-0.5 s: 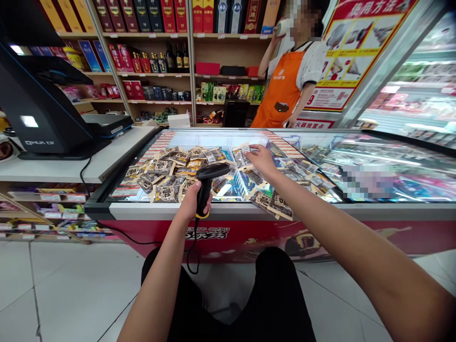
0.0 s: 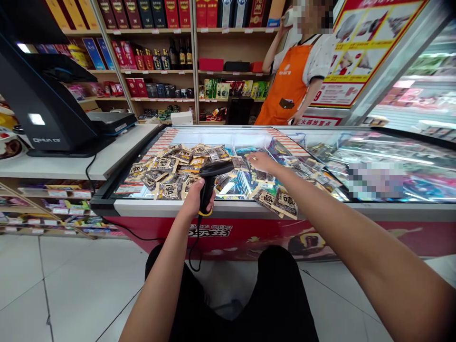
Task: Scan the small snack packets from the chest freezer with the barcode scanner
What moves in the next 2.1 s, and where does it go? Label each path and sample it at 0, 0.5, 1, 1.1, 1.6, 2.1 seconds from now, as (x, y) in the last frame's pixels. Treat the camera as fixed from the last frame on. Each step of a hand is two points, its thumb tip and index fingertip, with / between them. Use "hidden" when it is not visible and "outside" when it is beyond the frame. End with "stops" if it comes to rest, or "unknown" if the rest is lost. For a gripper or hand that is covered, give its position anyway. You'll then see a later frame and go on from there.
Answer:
black handheld barcode scanner: (210, 178) (210, 178) (217, 183) stops
small tan and black snack packet: hidden (261, 171) (252, 158) stops
left hand: (204, 177)/(215, 187) (206, 178)/(216, 185) (212, 182)/(217, 193) stops
right hand: (247, 159)/(245, 160) (256, 169)/(263, 160) (251, 149)/(253, 146) stops

